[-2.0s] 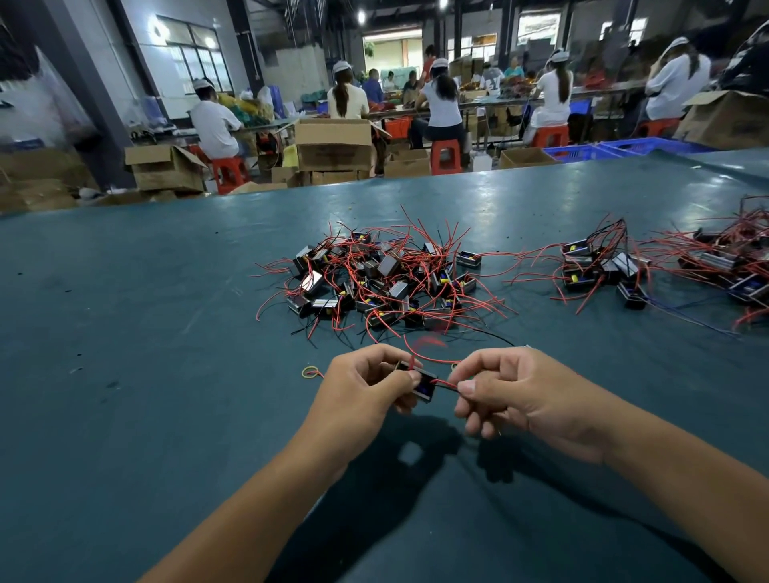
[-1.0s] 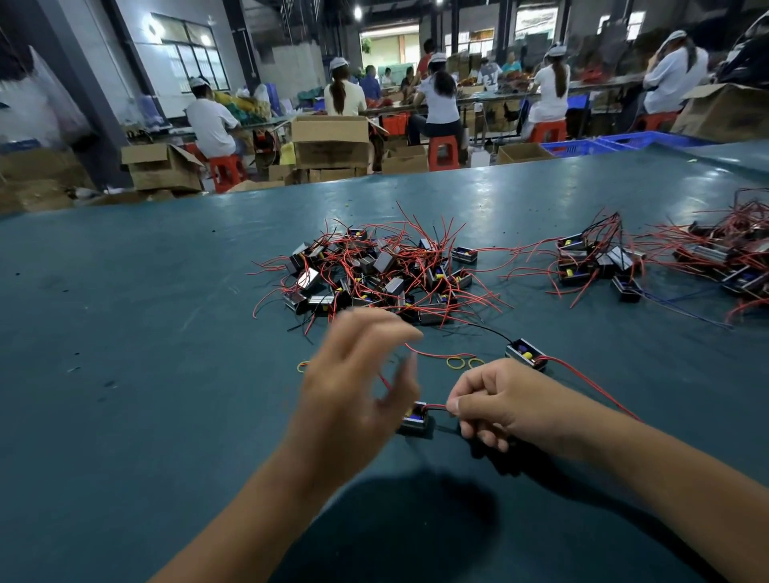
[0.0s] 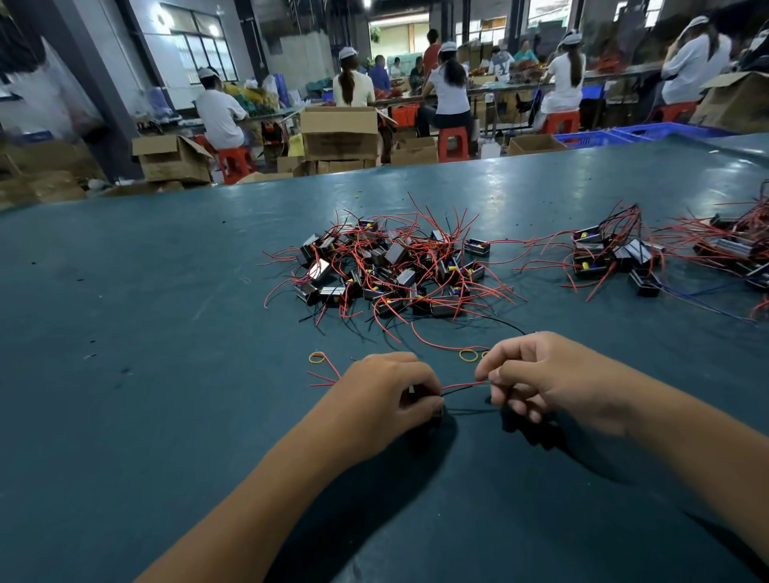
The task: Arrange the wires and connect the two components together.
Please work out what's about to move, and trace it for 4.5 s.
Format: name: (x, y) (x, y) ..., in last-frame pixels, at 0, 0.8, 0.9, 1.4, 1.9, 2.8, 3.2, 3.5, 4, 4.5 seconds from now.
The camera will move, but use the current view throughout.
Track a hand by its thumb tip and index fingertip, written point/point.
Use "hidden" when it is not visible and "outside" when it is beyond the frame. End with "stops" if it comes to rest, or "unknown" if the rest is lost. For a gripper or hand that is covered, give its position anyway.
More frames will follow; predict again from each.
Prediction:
black component with red and black wires: (418, 402) (422, 404) (423, 404) (424, 403) (424, 403) (420, 400) (413, 397) (407, 393) (402, 391) (400, 392)
left hand: (444, 398)/(439, 395) (448, 407)/(449, 399) (447, 408)/(454, 397) (445, 404)/(454, 395) (446, 405)/(452, 396) (451, 398)/(444, 395) (440, 398)/(428, 396) (434, 393)/(421, 391) (429, 388)/(416, 388) (426, 388)/(411, 382)
right hand: (492, 380)/(478, 383) (498, 371)/(492, 375) (496, 377)/(495, 384) (499, 375)/(509, 382) (509, 380)/(516, 390) (487, 407)/(497, 406) (493, 393)/(502, 403) (484, 366)/(477, 375) (493, 360)/(469, 365) (477, 338)/(454, 347)

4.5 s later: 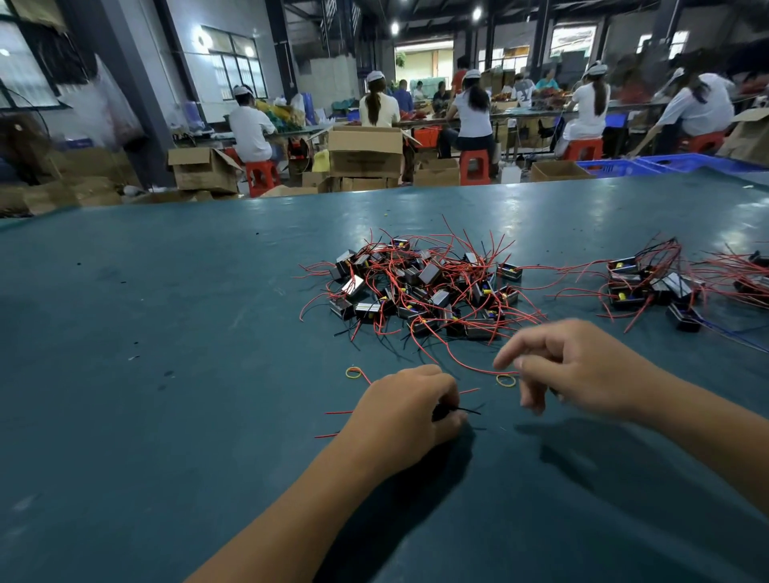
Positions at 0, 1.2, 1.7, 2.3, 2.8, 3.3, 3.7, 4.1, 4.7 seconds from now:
black component with red and black wires: (440, 412) (435, 404) (434, 405) (433, 409) (416, 395) (415, 395) (416, 394) (438, 408) (438, 408)
black component with red and black wires: hidden hidden hidden (455, 256) (505, 423) (507, 426) (505, 431) (518, 442) (528, 440)
left hand: (467, 410)/(451, 403) (463, 407)/(448, 403) (464, 409)/(447, 403) (463, 409)/(448, 401) (430, 385)/(418, 386) (423, 383)/(428, 384) (431, 382)/(433, 380) (466, 396)/(455, 401) (455, 422)/(442, 430)
right hand: (520, 364)/(498, 371) (466, 313)/(473, 301) (436, 305)/(469, 305) (443, 248)/(470, 267) (510, 424)/(502, 400) (530, 377)/(518, 387) (514, 425)/(479, 406) (513, 447)/(510, 420) (525, 447)/(535, 418)

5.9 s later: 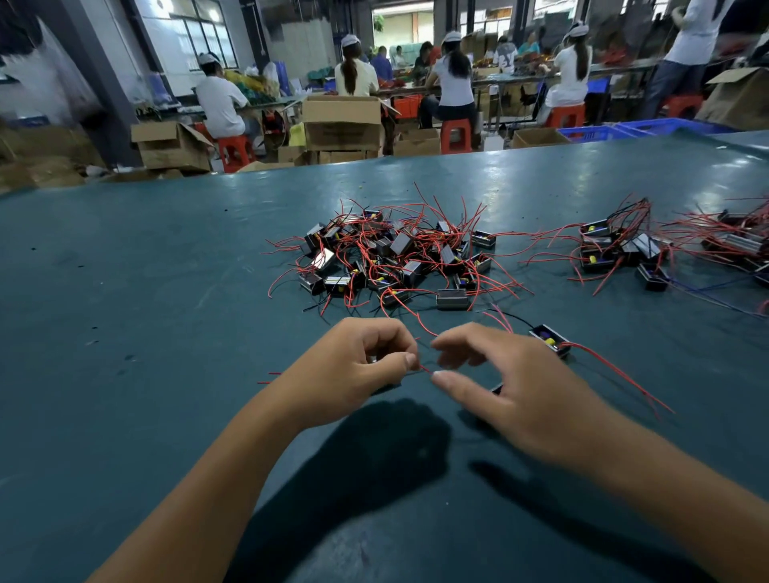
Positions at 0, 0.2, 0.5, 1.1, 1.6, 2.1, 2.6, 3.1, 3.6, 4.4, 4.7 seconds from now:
black component with red and black wires: (497, 392) hidden hidden hidden hidden hidden hidden (514, 406) (509, 403) (511, 393) (512, 380)
left hand: (413, 359)/(411, 370) (428, 366)/(426, 377) (423, 365)/(424, 376) (426, 366)/(430, 365) (422, 369)/(429, 370) (398, 354)/(402, 354) (408, 417)/(410, 408) (409, 392)/(404, 397) (402, 374)/(396, 383) (365, 332)/(370, 332) (396, 366)/(393, 359)
right hand: (436, 374)/(435, 354) (431, 385)/(438, 390) (434, 379)/(441, 391) (438, 377)/(441, 387) (441, 377)/(444, 390) (449, 364)/(454, 378) (448, 361)/(451, 372) (486, 348)/(473, 353) (506, 388)/(486, 374) (505, 399)/(502, 379) (500, 385)/(503, 366)

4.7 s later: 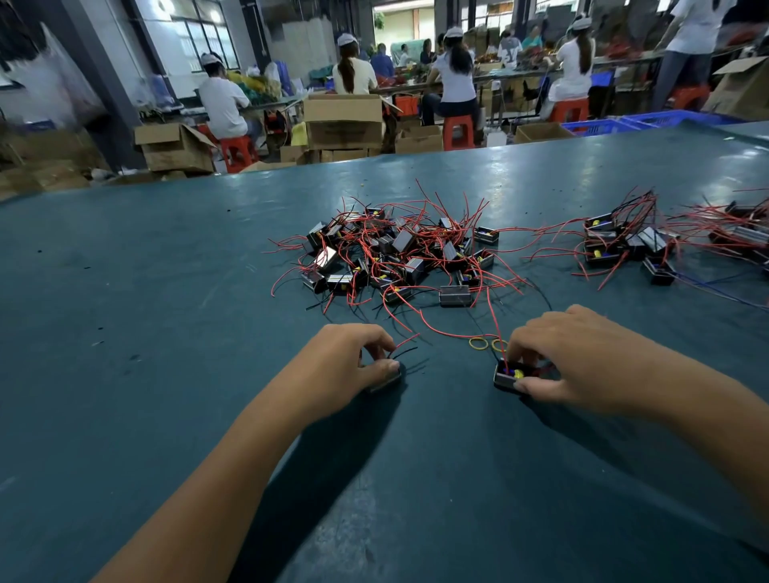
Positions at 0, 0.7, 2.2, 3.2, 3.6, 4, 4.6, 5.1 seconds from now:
black component with red and black wires: (386, 376) (423, 425) (438, 420) (428, 401) (419, 405) hidden hidden hidden
black component with red and black wires: (515, 376) hidden (506, 374) (510, 372) (506, 369) (502, 376) (504, 388) (504, 398)
left hand: (399, 363)/(395, 356) (422, 390)/(418, 396) (448, 440)/(461, 402) (464, 405)/(466, 364) (447, 332)/(460, 312) (466, 388)/(458, 362) (451, 368)/(447, 375) (438, 354)/(435, 372)
right hand: (503, 381)/(506, 362) (442, 395)/(430, 375) (464, 381)/(472, 388) (484, 335)/(491, 327) (481, 333)/(479, 324) (480, 337)/(476, 335) (471, 347)/(470, 354) (471, 345)/(457, 347)

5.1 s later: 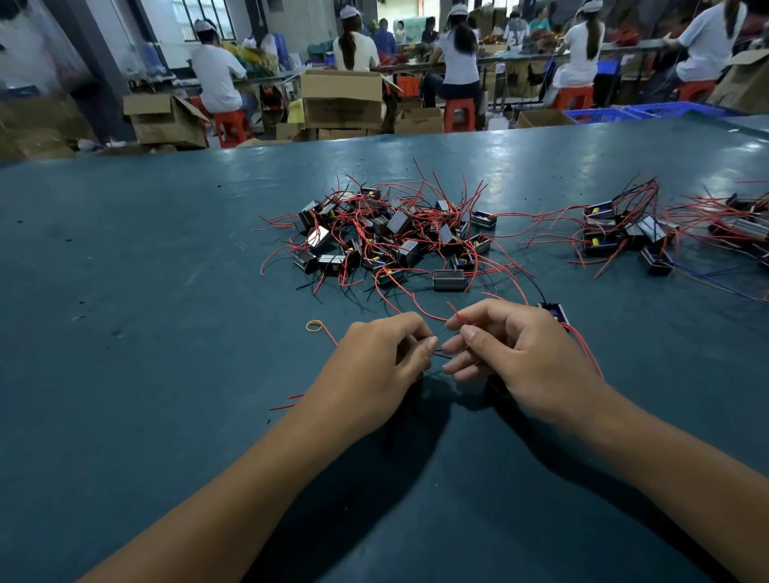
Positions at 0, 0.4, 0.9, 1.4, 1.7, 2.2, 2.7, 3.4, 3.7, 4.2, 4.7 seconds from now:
left hand: (432, 338)/(428, 355) (432, 337)/(428, 355) (430, 334)/(428, 349) (434, 335)/(432, 352) (435, 335)/(435, 352) (436, 336)/(436, 356) (441, 334)/(443, 353) (446, 332)/(448, 336) (448, 329)/(442, 341) (434, 345)/(431, 368) (433, 347)/(437, 337)
right hand: (465, 329)/(451, 331) (464, 322)/(451, 334) (459, 330)/(443, 333) (452, 332)/(445, 333) (452, 337)/(449, 348) (453, 334)/(447, 345) (452, 329)/(453, 339) (452, 334)/(455, 342) (452, 343)/(447, 348) (448, 358)/(450, 362) (455, 356)/(456, 360)

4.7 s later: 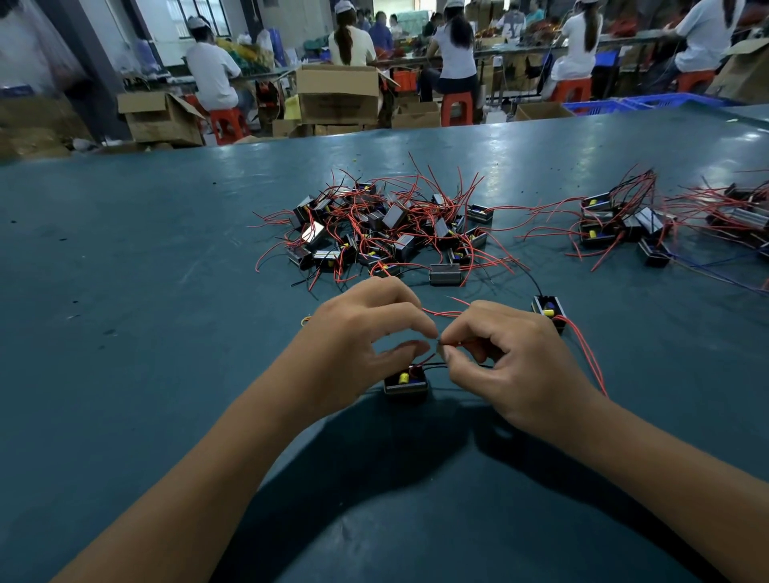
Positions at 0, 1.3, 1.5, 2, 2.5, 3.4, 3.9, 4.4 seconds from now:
left hand: (424, 341)/(429, 331) (428, 348)/(428, 346) (432, 335)/(429, 335) (442, 328)/(433, 347) (435, 333)/(428, 362) (436, 336)/(445, 325) (436, 335)/(435, 336) (439, 323)/(431, 330)
right hand: (447, 350)/(447, 354) (441, 364)/(439, 368) (441, 356)/(439, 362) (444, 346)/(444, 352) (442, 351)/(448, 358) (451, 343)/(454, 350) (450, 353)/(448, 359) (450, 346)/(451, 353)

